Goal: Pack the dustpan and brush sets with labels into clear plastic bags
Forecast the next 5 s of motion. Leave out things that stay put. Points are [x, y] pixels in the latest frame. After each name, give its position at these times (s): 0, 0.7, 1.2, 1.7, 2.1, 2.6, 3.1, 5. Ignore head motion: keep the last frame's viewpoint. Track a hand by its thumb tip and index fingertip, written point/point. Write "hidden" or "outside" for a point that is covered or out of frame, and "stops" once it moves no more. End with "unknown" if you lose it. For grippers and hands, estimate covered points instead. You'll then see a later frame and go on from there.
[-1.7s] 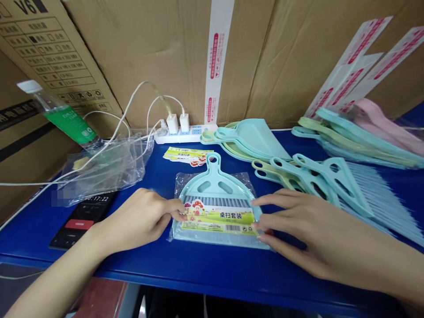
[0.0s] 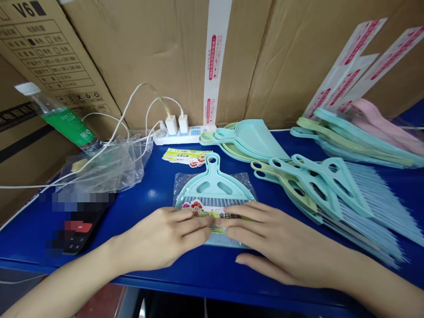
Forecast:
left hand: [199, 237]/[209, 235] [183, 227]/[201, 231] [176, 217]/[183, 234] [173, 211]/[178, 232] [173, 211]/[174, 232] [175, 206]/[174, 214] [169, 193]/[171, 201] [202, 273]/[209, 273]
right hand: [235, 256]/[223, 240] [237, 238]/[233, 241] [247, 240]/[247, 247] [254, 233]/[262, 247] [254, 227]/[265, 245] [261, 201]/[269, 213] [263, 185]/[260, 195] unknown

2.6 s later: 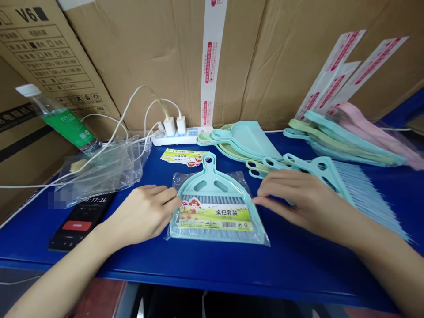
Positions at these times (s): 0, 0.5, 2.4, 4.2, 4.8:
bagged teal dustpan and brush set: [213, 202] [213, 202] hidden [402, 199] [416, 208]
teal hand brush: [291, 168] [291, 168] [291, 168] [291, 168] [337, 201]
left hand: [173, 203]/[172, 212] [167, 191]/[169, 199] [198, 263]/[206, 264] [222, 198]/[230, 194] [271, 182]/[285, 159]
right hand: [253, 196]/[261, 208] [256, 182]/[254, 192] unknown

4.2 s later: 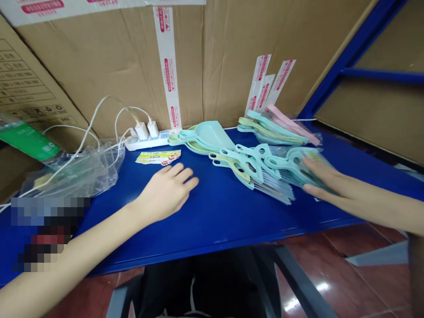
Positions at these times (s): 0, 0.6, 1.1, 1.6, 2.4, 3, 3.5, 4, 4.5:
teal dustpan: [209, 135] [209, 135] [209, 135] [209, 135] [202, 135] [150, 186] [166, 206] [178, 206] [179, 212]
teal hand brush: [273, 157] [272, 162] [271, 158] [267, 151] [244, 139] [234, 163] [235, 159] [213, 166] [179, 193]
teal hand brush: [257, 172] [261, 173] [259, 171] [235, 174] stops
left hand: [187, 186]/[194, 182] [227, 169]/[234, 150] [219, 168]/[223, 158] unknown
right hand: [288, 185]/[281, 164] [245, 157]/[243, 156] [247, 151]/[242, 151] [249, 142]/[240, 135] [230, 164]/[218, 169] [208, 180]/[199, 180] [204, 169]/[199, 171] [178, 184]/[173, 176] [147, 207]/[141, 204]

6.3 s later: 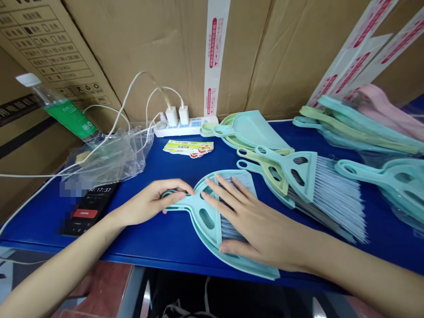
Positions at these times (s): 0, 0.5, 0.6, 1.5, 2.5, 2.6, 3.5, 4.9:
teal hand brush: [222, 214] [222, 214] [222, 215] [221, 217] [226, 223] [222, 220] [220, 216] [221, 212]
left hand: [189, 195]/[192, 199] [193, 193]/[199, 199] [193, 194]/[199, 200] [192, 196]/[200, 195] [192, 199]/[201, 197] [191, 198]/[200, 196] stops
right hand: [213, 248]/[198, 196] [212, 247]/[197, 199] [212, 247]/[197, 199] [223, 214]/[221, 222] [246, 210]/[233, 233] [247, 209]/[235, 232] [228, 212]/[233, 227] [232, 202]/[230, 217]

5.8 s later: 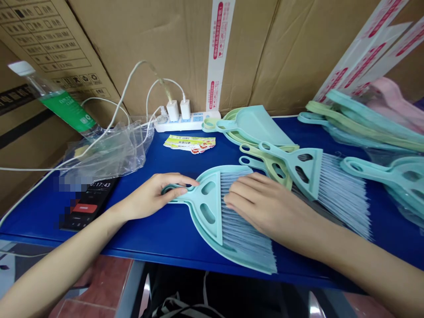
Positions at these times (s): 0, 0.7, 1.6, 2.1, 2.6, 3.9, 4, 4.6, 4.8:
yellow-green paper label: [190, 143] [190, 143] [197, 147] [197, 147] [225, 185] [238, 210] [238, 210] [240, 211] [241, 211]
left hand: [190, 190]/[199, 189] [187, 188]/[196, 189] [193, 154]/[197, 146] [190, 153]/[192, 157] [220, 182]/[219, 185] [232, 215]/[232, 216] [231, 215]/[233, 218] [224, 214]/[237, 220] [227, 220]/[239, 223]
right hand: [231, 196]/[231, 208] [231, 207]/[225, 216] [224, 221]/[222, 218] [227, 216]/[225, 218] [252, 178]/[255, 188] [257, 172]/[245, 177] [258, 173]/[245, 177] [252, 178]/[242, 180] [246, 180]/[236, 179]

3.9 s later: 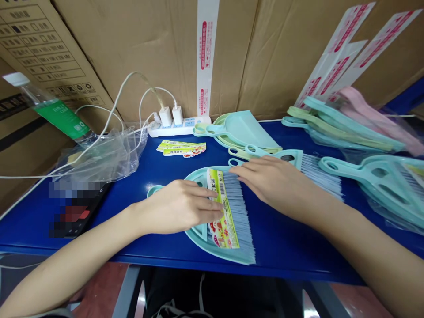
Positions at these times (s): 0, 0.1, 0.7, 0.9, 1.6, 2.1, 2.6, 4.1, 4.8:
teal dustpan: [212, 218] [212, 218] [212, 218] [212, 218] [212, 218] [212, 218] [212, 218] [215, 177] [227, 164]
teal hand brush: [209, 208] [209, 208] [209, 208] [209, 208] [209, 208] [209, 208] [209, 208] [215, 172] [227, 159]
yellow-green paper label: [223, 208] [223, 209] [226, 210] [228, 210] [228, 211] [228, 210] [225, 210] [240, 171] [253, 161]
clear plastic bag: [103, 159] [103, 159] [103, 159] [103, 159] [103, 159] [103, 159] [103, 159] [101, 163] [154, 186]
left hand: [218, 214]/[220, 216] [217, 214]/[222, 218] [211, 213]/[225, 220] [214, 219]/[227, 222] [227, 240]/[226, 225] [229, 231]/[223, 220] [177, 222]/[189, 176] [124, 161]/[132, 162] [150, 191]/[153, 183]
right hand: [243, 174]/[234, 178] [244, 174]/[234, 179] [239, 179]/[231, 182] [233, 181]/[225, 181] [225, 202]/[219, 185] [226, 199]/[219, 184] [233, 178]/[225, 170] [232, 160]/[247, 125] [243, 149]/[261, 120]

